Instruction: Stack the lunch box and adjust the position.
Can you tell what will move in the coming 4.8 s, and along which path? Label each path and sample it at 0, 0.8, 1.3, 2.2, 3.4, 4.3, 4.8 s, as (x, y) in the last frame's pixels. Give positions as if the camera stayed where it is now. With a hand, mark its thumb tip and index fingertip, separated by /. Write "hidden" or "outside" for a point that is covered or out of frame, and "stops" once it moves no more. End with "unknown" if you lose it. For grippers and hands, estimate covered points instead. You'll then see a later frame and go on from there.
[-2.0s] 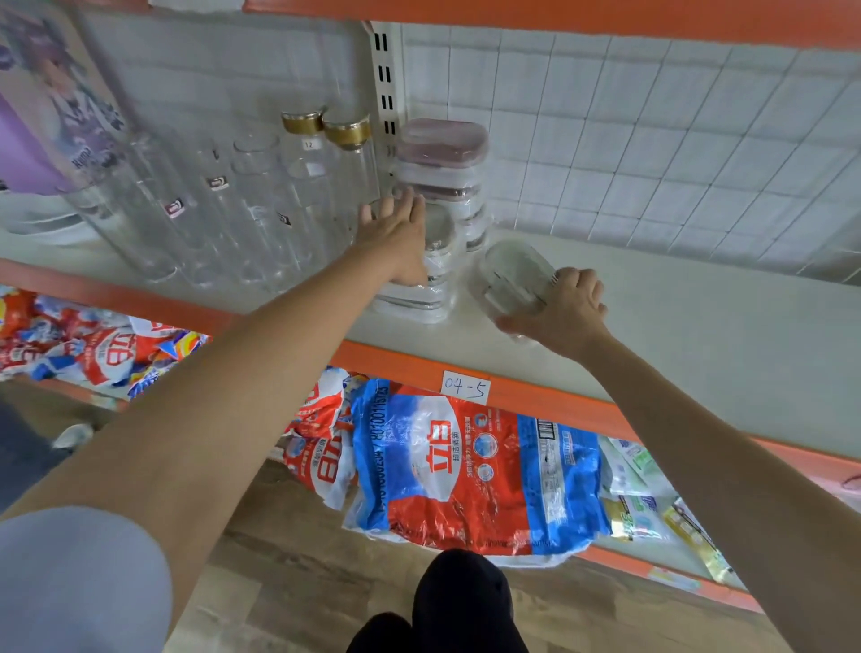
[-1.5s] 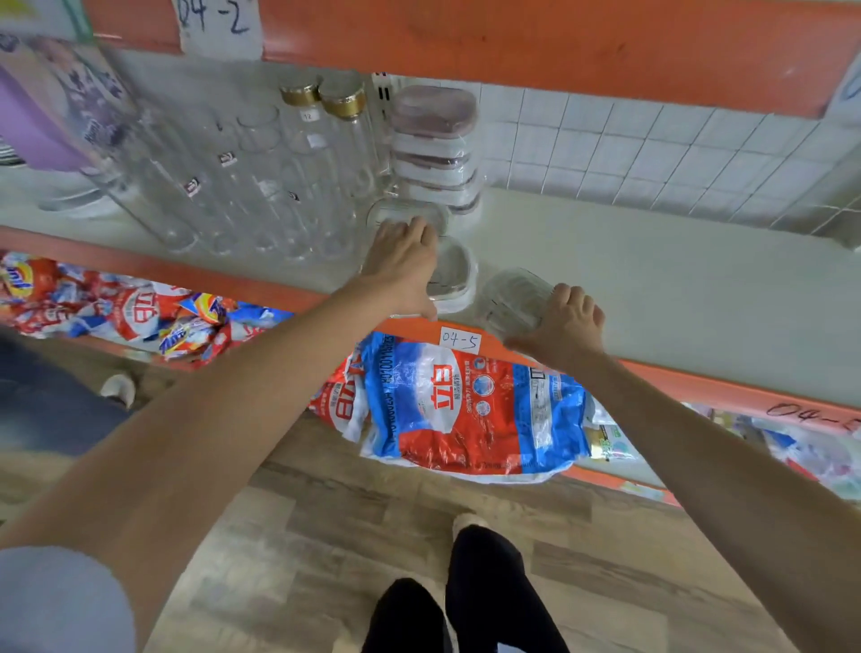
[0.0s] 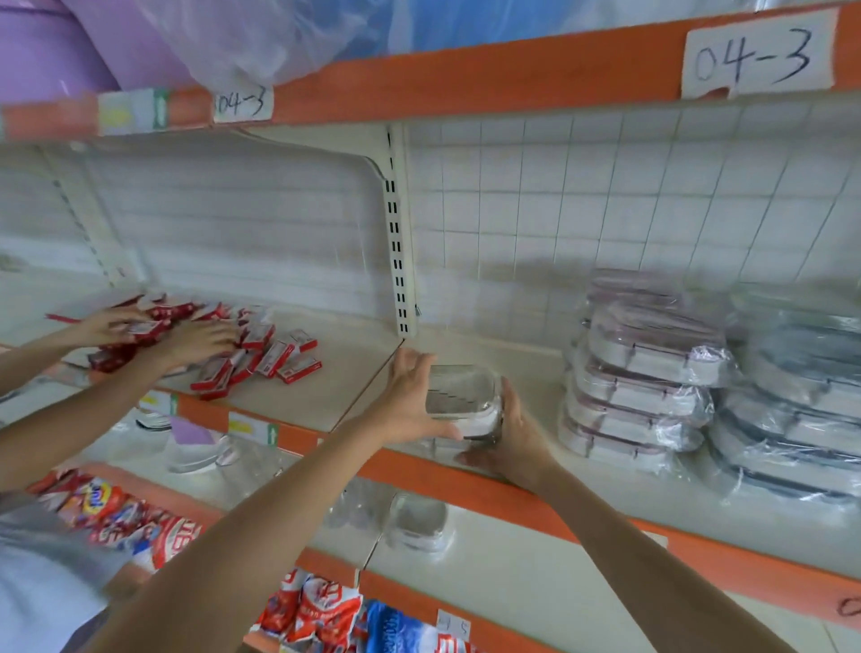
green-lidded lunch box: (464, 438) (471, 379) (483, 377) stops
green-lidded lunch box: (461, 396) (471, 343) (483, 341) stops
green-lidded lunch box: (420, 518) (420, 518) (420, 518) (420, 518) (420, 518) (435, 522) (512, 576)
green-lidded lunch box: (420, 543) (420, 543) (420, 543) (420, 543) (420, 543) (420, 543) (454, 555)
left hand: (464, 433)/(435, 355) (464, 370)/(435, 336) (463, 370)/(449, 349) (437, 399)/(438, 383) (370, 613)/(373, 580) (417, 549)/(399, 512) (450, 591)/(443, 530)
right hand: (458, 457)/(503, 375) (474, 390)/(519, 348) (491, 385)/(519, 367) (521, 414)/(516, 391) (420, 650)/(430, 606) (433, 550)/(466, 508) (504, 610)/(538, 568)

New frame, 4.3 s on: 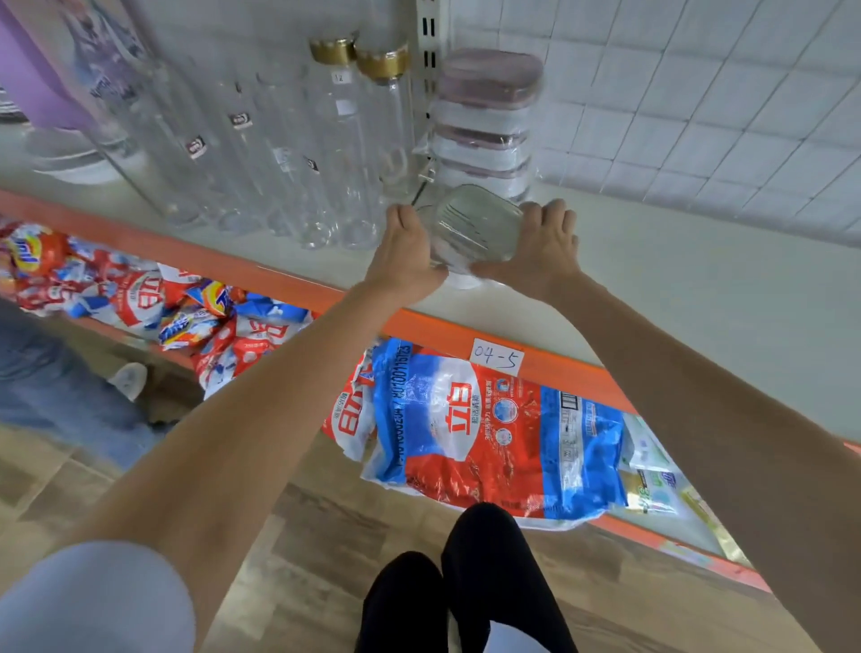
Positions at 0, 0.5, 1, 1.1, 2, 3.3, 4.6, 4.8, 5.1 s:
green-lidded lunch box: (474, 226) (597, 296) (587, 389) (586, 375) hidden outside outside stops
green-lidded lunch box: (457, 272) (496, 280) (448, 354) (426, 334) hidden outside outside stops
left hand: (443, 267)/(413, 215) (492, 320)/(481, 245) (442, 426)/(428, 299) (414, 420)/(409, 270) unknown
right hand: (469, 264)/(523, 208) (578, 340)/(634, 290) (583, 465)/(647, 345) (587, 476)/(656, 315) unknown

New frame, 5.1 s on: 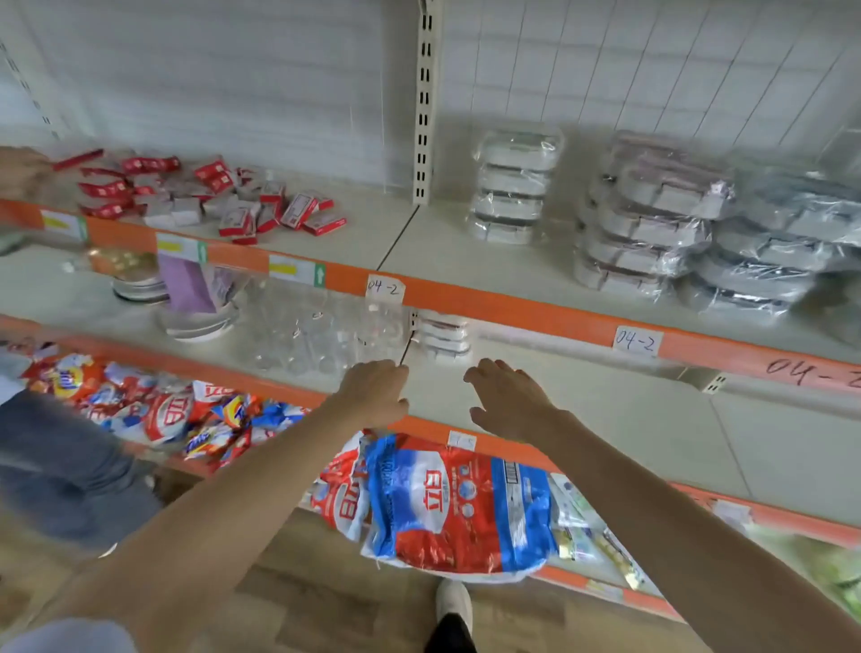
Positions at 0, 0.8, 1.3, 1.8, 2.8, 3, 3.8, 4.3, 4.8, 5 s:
pink-lidded lunch box: hidden (443, 315) (446, 307) (512, 370) (493, 423) (481, 433) (511, 263) (508, 270) (505, 266) (502, 263)
pink-lidded lunch box: (444, 326) (444, 326) (444, 326) (451, 320) (443, 413) (423, 420) (482, 228) (506, 242) stops
left hand: (403, 393)/(399, 376) (430, 362)/(424, 343) (433, 346)/(424, 323) (445, 339)/(454, 299) (440, 440)/(434, 396) (421, 452)/(416, 397) (475, 264)/(479, 187) (506, 262)/(468, 210) (487, 271)/(470, 230) (484, 264)/(470, 231)
right hand: (472, 401)/(466, 370) (456, 364)/(476, 334) (442, 318)/(467, 292) (505, 378)/(534, 357) (487, 448)/(510, 409) (481, 465)/(496, 413) (500, 297)/(523, 224) (511, 291)/(553, 230) (514, 264)/(548, 229) (517, 258)/(546, 230)

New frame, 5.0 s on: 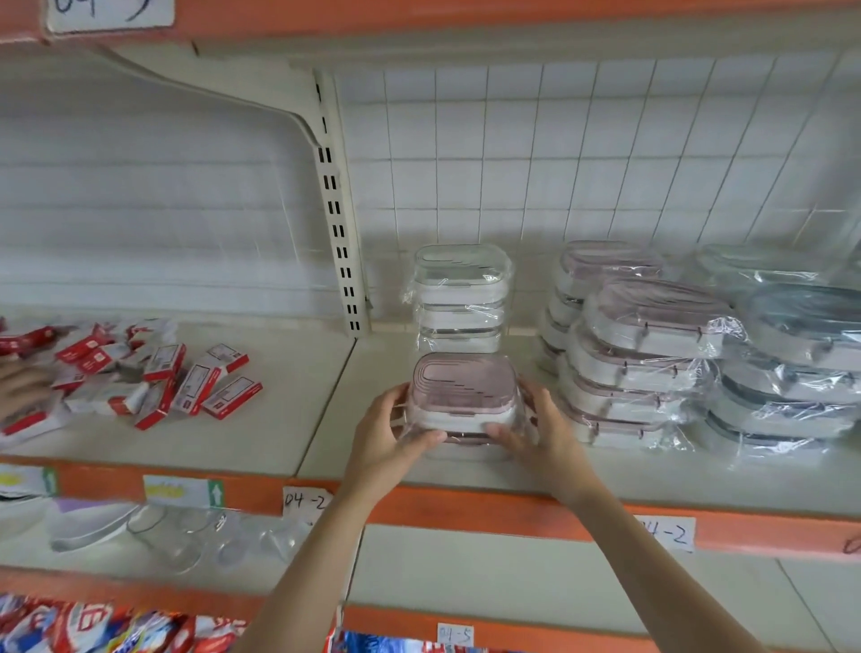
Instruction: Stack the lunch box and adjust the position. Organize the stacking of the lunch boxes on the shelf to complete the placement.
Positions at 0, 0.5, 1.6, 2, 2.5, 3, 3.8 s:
pink-lidded lunch box: (418, 470) (418, 470) (418, 470) (418, 470) (418, 470) (412, 466) (466, 481)
pink-lidded lunch box: (419, 492) (419, 492) (419, 492) (419, 492) (419, 492) (419, 492) (441, 494)
left hand: (441, 435)/(416, 389) (435, 422)/(427, 397) (378, 492)/(371, 464) (331, 652)/(347, 593) (383, 618)/(377, 573) (399, 530)/(388, 505) (450, 518)/(431, 456)
right hand: (482, 427)/(511, 375) (485, 418)/(511, 366) (517, 470)/(527, 442) (471, 638)/(455, 574) (445, 632)/(454, 557) (409, 504)/(425, 453) (470, 513)/(487, 468)

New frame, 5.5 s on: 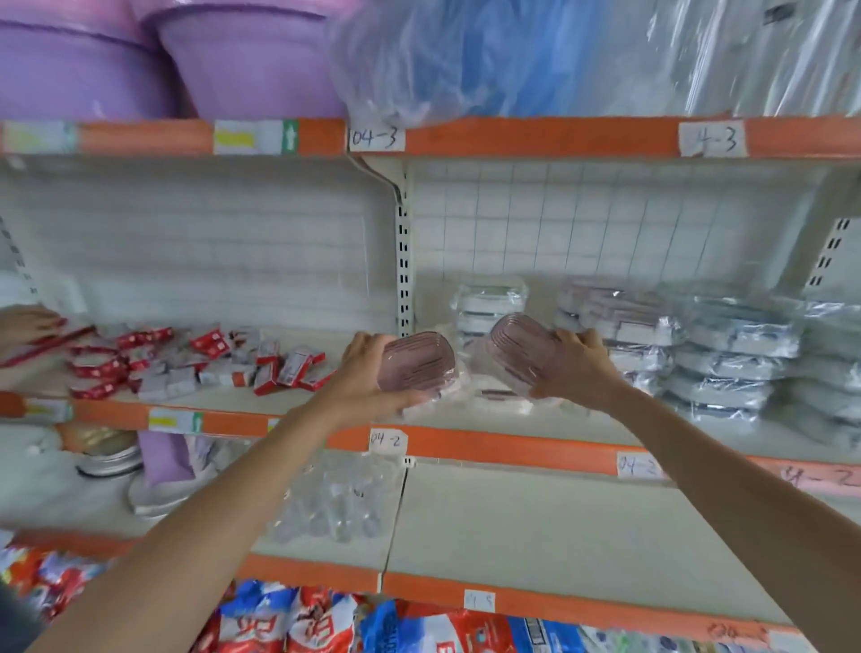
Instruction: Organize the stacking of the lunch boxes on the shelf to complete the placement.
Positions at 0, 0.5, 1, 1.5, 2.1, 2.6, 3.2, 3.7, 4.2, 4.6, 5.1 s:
pink-lidded lunch box: (522, 350) (499, 336) (500, 342) (499, 351) stops
pink-lidded lunch box: (418, 365) (464, 310) (500, 310) stops
left hand: (427, 397)/(399, 338) (475, 320)/(448, 285) (501, 314)/(474, 284) (485, 341)/(470, 320) (485, 342)/(475, 323) (487, 334)/(475, 326) (488, 376)/(475, 356) (486, 354)/(459, 325) (482, 303)/(465, 295) (509, 303)/(499, 284) (568, 325)/(559, 306)
right hand: (519, 387)/(529, 329) (509, 361)/(518, 294) (519, 332)/(533, 295) (514, 331)/(532, 301) (520, 355)/(535, 310) (521, 345)/(536, 313) (514, 381)/(527, 365) (519, 364)/(540, 342) (522, 333)/(536, 301) (530, 331)/(546, 292) (627, 333)/(626, 295)

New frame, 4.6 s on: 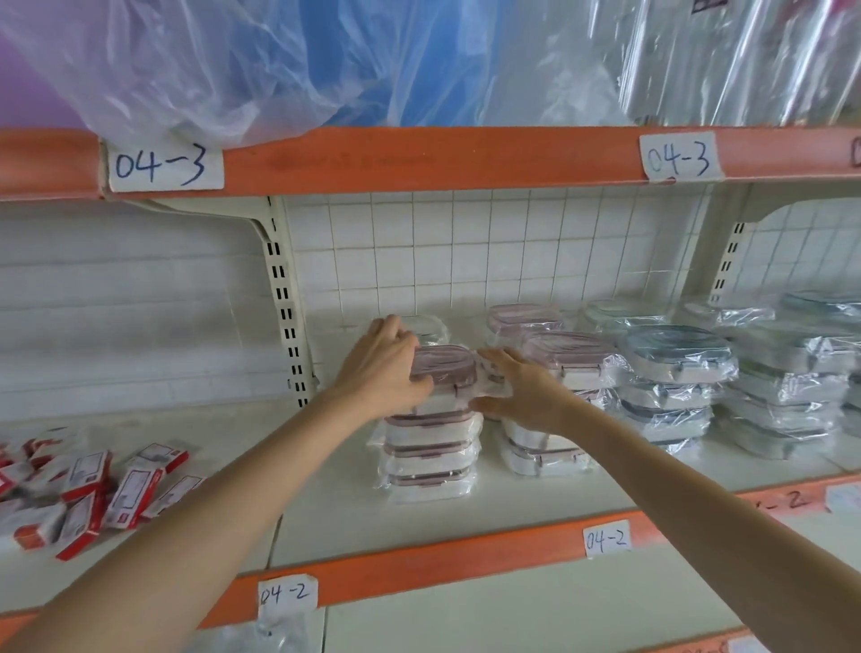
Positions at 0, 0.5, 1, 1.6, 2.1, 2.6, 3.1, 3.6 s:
left hand: (434, 370)/(417, 341) (510, 387)/(494, 361) (587, 372)/(579, 316) (580, 386)/(561, 342) (673, 377)/(630, 313) (669, 382)/(637, 324) (746, 368)/(703, 313) (811, 383)/(764, 326)
right hand: (466, 401)/(476, 343) (576, 384)/(565, 335) (647, 385)/(628, 333) (669, 357)/(651, 328) (702, 364)/(688, 346) (709, 350)/(683, 339) (803, 350)/(774, 308) (815, 375)/(783, 318)

